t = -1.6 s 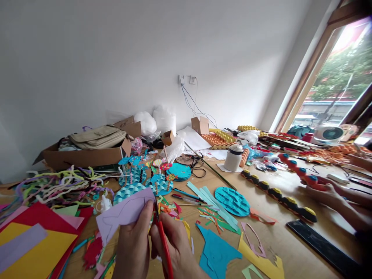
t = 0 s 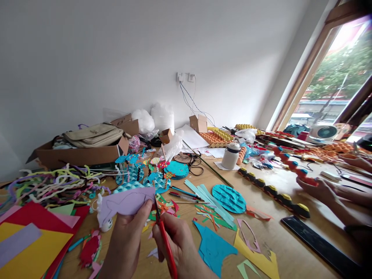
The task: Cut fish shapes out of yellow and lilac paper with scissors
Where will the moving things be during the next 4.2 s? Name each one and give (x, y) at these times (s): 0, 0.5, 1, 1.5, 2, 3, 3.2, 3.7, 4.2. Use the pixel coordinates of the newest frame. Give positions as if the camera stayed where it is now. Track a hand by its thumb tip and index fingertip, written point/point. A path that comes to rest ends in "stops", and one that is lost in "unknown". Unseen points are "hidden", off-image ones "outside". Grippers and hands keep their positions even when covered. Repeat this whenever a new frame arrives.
lilac paper with fish outline: (126, 205) (126, 205) (126, 206) (127, 206) (129, 200) (131, 196) stops
left hand: (151, 199)/(150, 195) (152, 198)/(152, 199) (152, 199)/(153, 197) (151, 199)/(152, 198) (151, 199)/(151, 198) (151, 199)/(150, 203) (151, 199)/(152, 203) (151, 200)/(151, 204) (151, 198)/(146, 208)

